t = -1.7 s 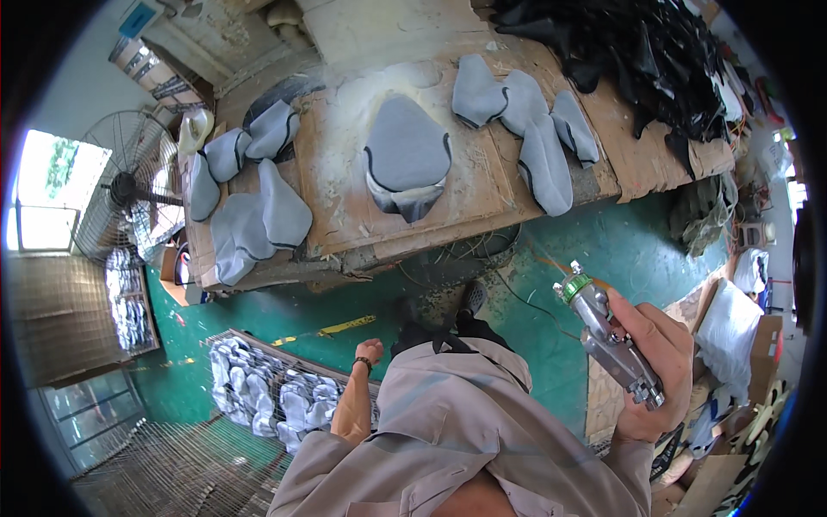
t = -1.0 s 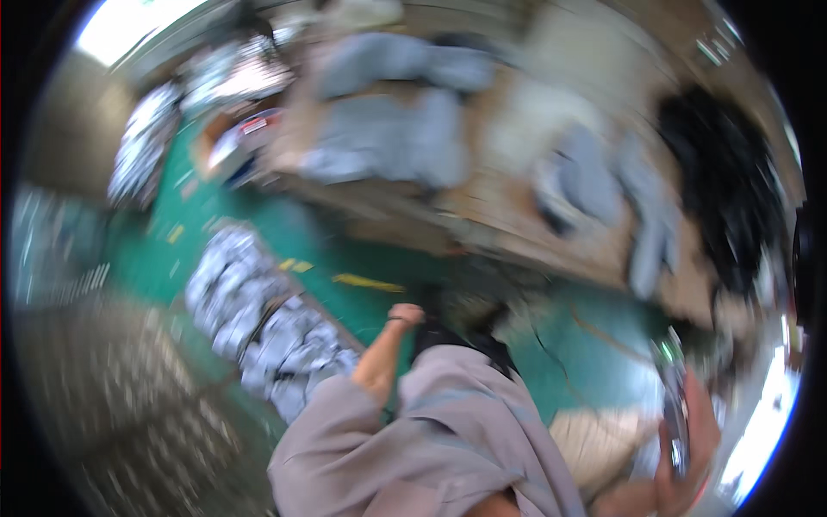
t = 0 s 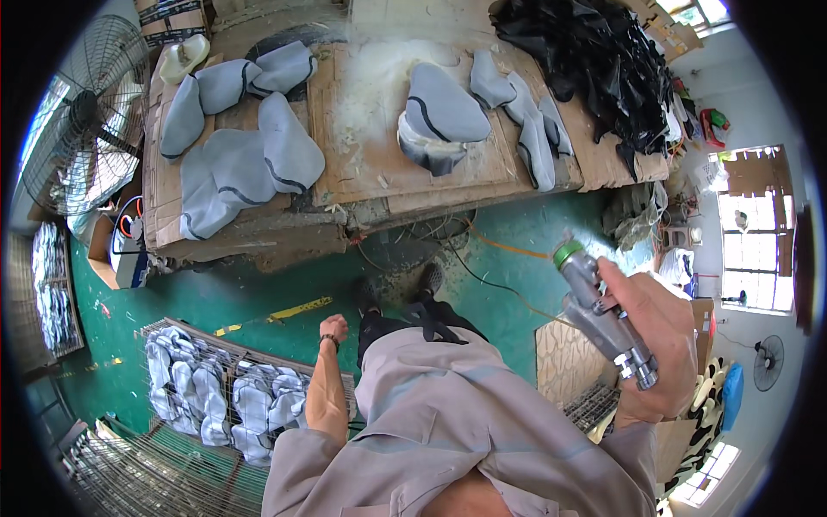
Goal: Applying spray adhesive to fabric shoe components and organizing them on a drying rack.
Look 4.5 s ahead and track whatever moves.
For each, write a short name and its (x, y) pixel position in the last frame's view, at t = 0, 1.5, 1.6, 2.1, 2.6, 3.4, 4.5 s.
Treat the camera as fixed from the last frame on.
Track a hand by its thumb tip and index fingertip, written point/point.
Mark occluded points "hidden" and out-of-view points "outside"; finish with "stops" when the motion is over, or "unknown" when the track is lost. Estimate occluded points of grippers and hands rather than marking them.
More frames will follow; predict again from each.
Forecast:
metal spray gun with green collar: (602, 314) (661, 267) (661, 267) (667, 219) (670, 222) (673, 239) (675, 253)
gray fabric shoe piece with black trim: (446, 105) (463, 105) (464, 106) (467, 102) (467, 102) (467, 102) (458, 102)
left hand: (343, 318)/(344, 315) (402, 127)/(399, 111) (401, 128)/(397, 112) (382, 117)/(366, 105) (353, 254)/(348, 247) (370, 250)/(367, 243) (420, 125)/(418, 117)
right hand: (606, 321)/(610, 256) (658, 285)/(663, 241) (658, 284)/(662, 240) (676, 240)/(663, 198) (679, 244)/(668, 200) (675, 248)/(676, 208) (678, 268)/(677, 232)

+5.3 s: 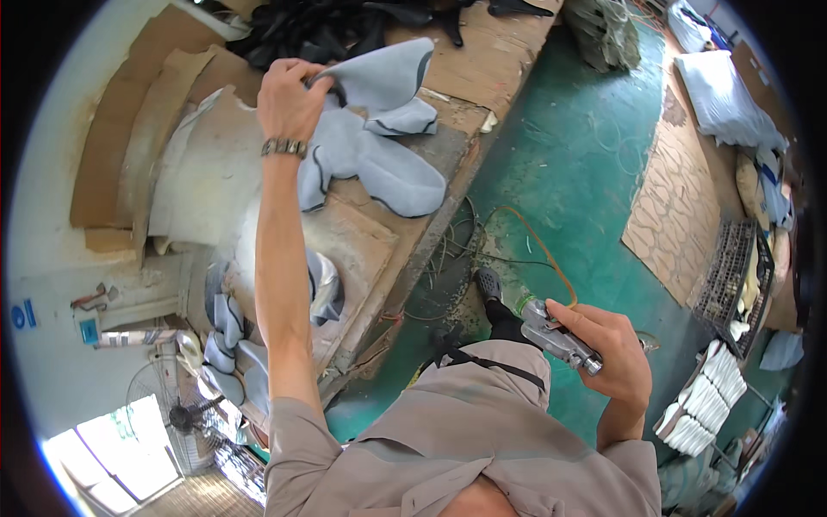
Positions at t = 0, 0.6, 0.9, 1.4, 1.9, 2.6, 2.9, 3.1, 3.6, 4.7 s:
metal spray gun with green collar: (558, 337) (580, 307) (529, 327) (378, 379) (286, 452) (270, 489) (269, 474) (274, 481) (276, 500) (393, 460)
gray fabric shoe piece with black trim: (381, 75) (464, 125) stops
gray fabric shoe piece with black trim: hidden (289, 270) (289, 270) (289, 270) (289, 270) (289, 270) (289, 270) (289, 270) (289, 270) (277, 284)
left hand: (326, 86)/(318, 79) (447, 155)/(440, 141) (444, 242)/(442, 231) (419, 413)/(422, 409) (409, 391)/(409, 387) (411, 395)/(411, 391) (431, 407)/(434, 405) (434, 405)/(436, 402) (413, 404)/(414, 400) (285, 302)/(274, 293)
right hand: (571, 356)/(554, 306) (593, 332)/(579, 279) (550, 345)/(513, 291) (401, 412)/(358, 336) (308, 474)/(256, 427) (287, 504)/(263, 481) (278, 483)/(258, 463) (284, 490)/(260, 469) (291, 511)/(251, 487) (420, 471)/(362, 430)

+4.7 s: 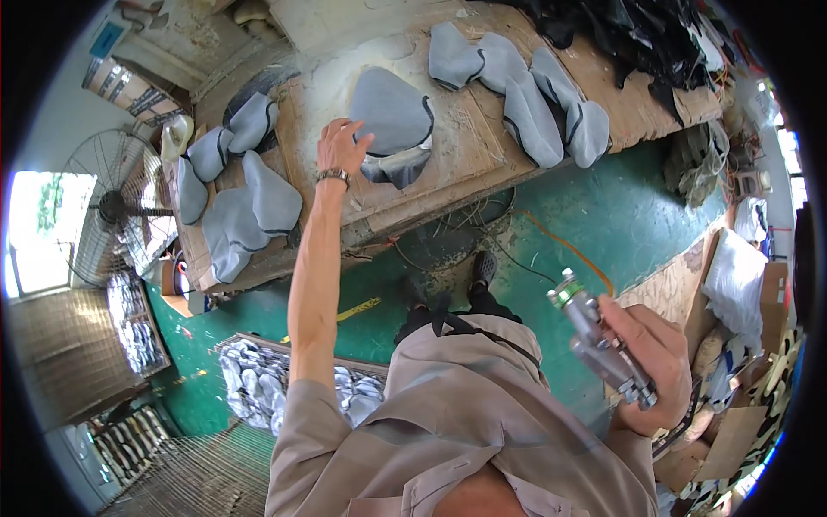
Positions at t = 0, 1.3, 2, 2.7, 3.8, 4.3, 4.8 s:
metal spray gun with green collar: (601, 344) (590, 225) (623, 281) (632, 276) (677, 258) (626, 252) (281, 20)
gray fabric shoe piece with black trim: (390, 112) (389, 108) (389, 108) (389, 108) (512, 79) (507, 123) (507, 123)
left hand: (364, 139)/(358, 123) (359, 266)/(358, 258) (382, 317)/(382, 314) (357, 203)/(347, 196) (468, 99)/(466, 85) (480, 185)/(473, 169) (363, 370)/(365, 371)
right hand: (611, 366)/(617, 287) (615, 263)/(597, 195) (638, 322)/(632, 226) (628, 319)/(627, 236) (642, 298)/(641, 252) (609, 278)/(606, 234) (459, 84)/(440, 27)

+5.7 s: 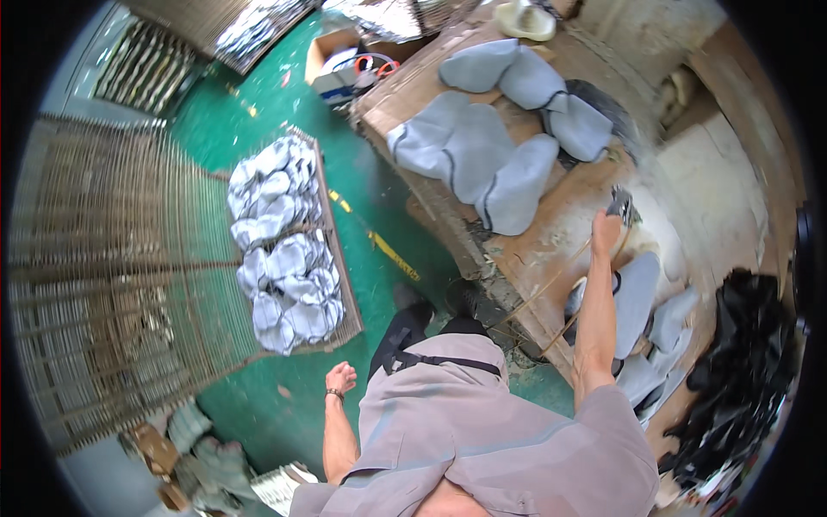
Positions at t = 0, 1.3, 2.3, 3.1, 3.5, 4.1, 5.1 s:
cluster of three gray fabric pieces: (476, 155) (476, 153) (267, 154) (196, 196) (236, 194) (246, 200) (245, 204)
left hand: (350, 362)/(350, 359) (454, 174)/(441, 177) (248, 170)/(246, 172) (198, 222)/(201, 229) (247, 221)/(260, 232) (244, 230)/(262, 227) (231, 208)/(239, 208)
right hand: (606, 213)/(614, 218) (524, 217)/(532, 217) (325, 116)/(332, 111) (198, 150)/(203, 148) (245, 169)/(242, 160) (254, 213)/(251, 214) (308, 179)/(310, 178)

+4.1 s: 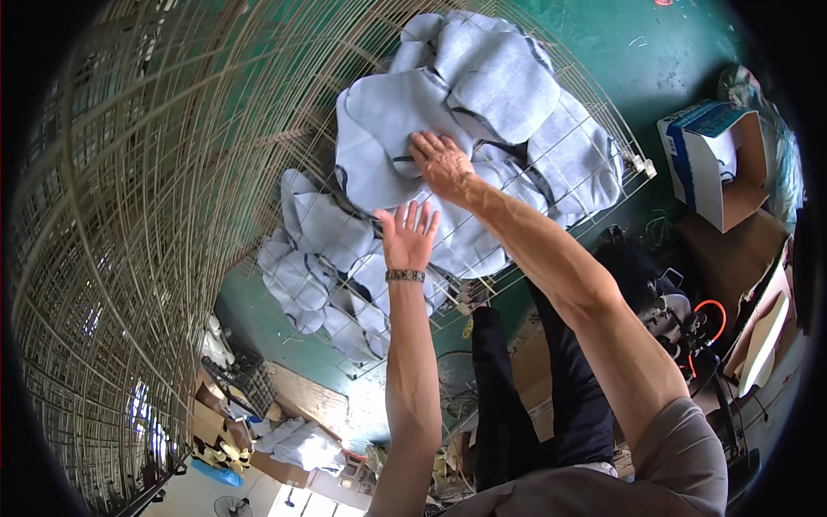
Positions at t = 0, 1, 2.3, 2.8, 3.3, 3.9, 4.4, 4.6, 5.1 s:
chain of three gray fabric pieces: (619, 481) (619, 481) (617, 493) outside (564, 397) (512, 191) (515, 193) (517, 200) (517, 200)
left hand: (374, 213)/(406, 201) (431, 379)/(440, 348) (628, 495)/(632, 489) outside (383, 483)/(370, 462) (447, 280)/(441, 281) (456, 335)/(448, 319) (444, 354)/(439, 339) (457, 413)/(463, 397)
right hand: (421, 165)/(411, 146) (543, 398)/(548, 386) (601, 516)/(598, 514) outside (612, 488)/(653, 436) (538, 282)/(557, 257) (486, 292)/(476, 270) (487, 296)/(480, 276) (495, 418)/(494, 412)

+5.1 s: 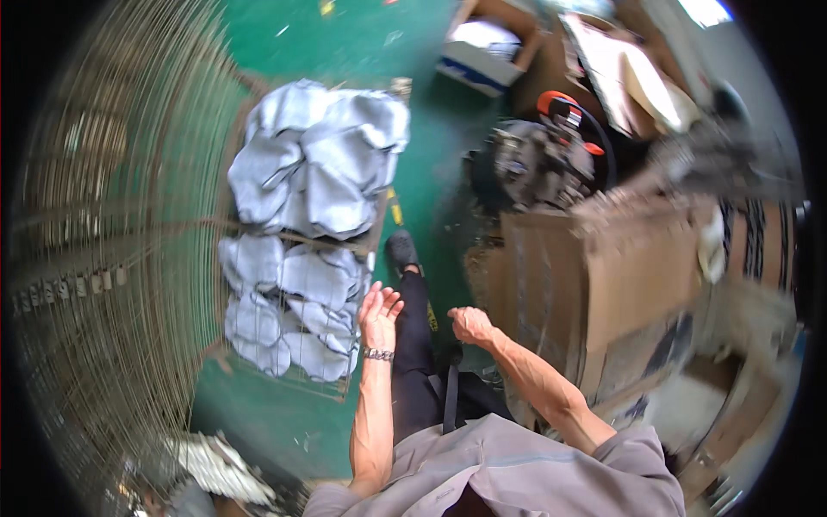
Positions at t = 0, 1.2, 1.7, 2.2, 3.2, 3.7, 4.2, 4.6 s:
left hand: (377, 294)/(380, 284) (587, 421)/(590, 409) (584, 459)/(587, 449) (559, 491)/(554, 485) (567, 492)/(564, 487) (579, 500)/(579, 493) (574, 493)/(573, 484) (575, 493)/(574, 485)
right hand: (457, 320)/(454, 317) outside (448, 479)/(446, 476) (542, 502)/(530, 493) (540, 495)/(541, 490) (546, 511)/(543, 508) (549, 511)/(545, 506) (550, 504)/(543, 504)

